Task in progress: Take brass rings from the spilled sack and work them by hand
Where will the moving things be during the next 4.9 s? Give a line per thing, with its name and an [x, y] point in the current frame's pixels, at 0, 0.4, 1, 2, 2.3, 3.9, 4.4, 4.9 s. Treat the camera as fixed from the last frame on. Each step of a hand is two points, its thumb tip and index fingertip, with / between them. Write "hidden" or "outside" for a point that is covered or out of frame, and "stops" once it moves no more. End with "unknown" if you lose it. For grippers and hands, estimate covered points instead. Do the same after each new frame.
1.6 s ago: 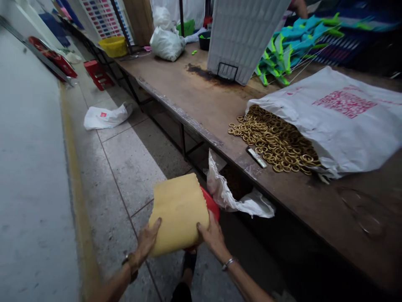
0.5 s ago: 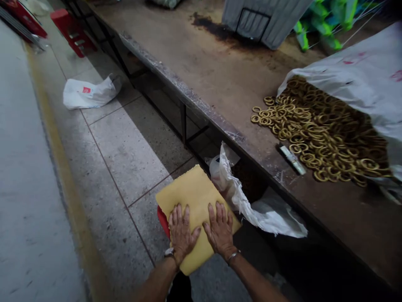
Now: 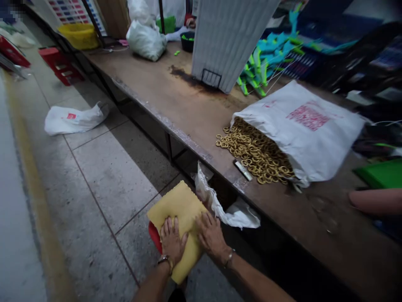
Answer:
yellow foam pad: [180, 225] [184, 232] [195, 224] [195, 224] [195, 224] hidden hidden hidden
left hand: [183, 232]/[176, 219] [185, 217]/[178, 207] [215, 143]/[205, 140] [214, 145]/[204, 139] [213, 145]/[203, 138] [216, 150]/[216, 137] [221, 149]/[222, 142] [220, 153]/[222, 148]
right hand: [201, 235]/[196, 218] [279, 221]/[277, 209] [273, 219]/[270, 204] [279, 217]/[273, 201] [276, 217]/[271, 203] unknown

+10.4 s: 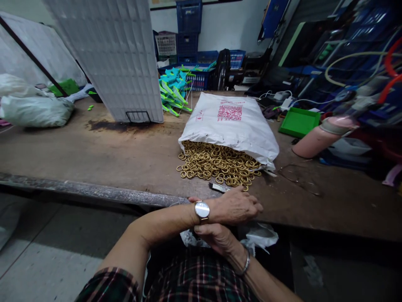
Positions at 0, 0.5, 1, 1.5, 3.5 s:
left hand: [252, 214]/[253, 213] [253, 215]/[253, 214] [250, 215]/[250, 214] [267, 229]/[250, 218] [187, 184]/[185, 186]
right hand: [196, 229]/[187, 201] [194, 230]/[185, 201] [194, 229]/[186, 200] [194, 232]/[185, 204] [325, 189]/[322, 189]

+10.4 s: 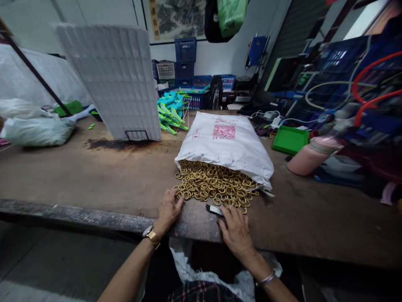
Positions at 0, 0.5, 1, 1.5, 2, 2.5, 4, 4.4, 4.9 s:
small knife with taped handle: [215, 210] [217, 208] [239, 209] [215, 212] [217, 212] hidden [204, 231] [207, 211] [188, 200]
brass ring: hidden hidden [176, 189] [196, 218] [201, 221] [202, 223] [196, 226] [201, 236] [172, 235]
left hand: [182, 197]/[180, 191] [182, 199]/[180, 194] [176, 193]/[178, 195] [195, 215]/[195, 221] [202, 219]/[201, 228] [205, 226]/[205, 235] [199, 226]/[199, 235] [198, 235]/[200, 245] [176, 222]/[178, 225]
right hand: [224, 218]/[220, 208] [228, 216]/[221, 204] [237, 208]/[236, 204] [215, 211]/[213, 210] [210, 215]/[207, 211] unknown

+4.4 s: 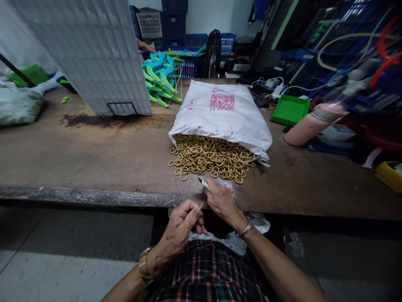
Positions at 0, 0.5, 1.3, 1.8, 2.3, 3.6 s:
small knife with taped handle: [205, 184] [185, 175] [202, 182] [201, 186] [204, 186] [195, 199]
brass ring: [200, 206] [171, 208] hidden hidden hidden hidden
brass ring: [183, 177] [183, 177] [195, 192] [197, 202] [192, 197] [188, 198]
left hand: [198, 206]/[200, 215] [174, 196]/[176, 198] [188, 194]/[192, 185] [195, 203]/[198, 200] [193, 198]/[194, 202] [189, 196]/[190, 202]
right hand: [206, 189]/[204, 186] [184, 178]/[187, 176] [194, 193]/[196, 191] [197, 203]/[195, 197] [194, 193]/[196, 197] [203, 205]/[194, 202]

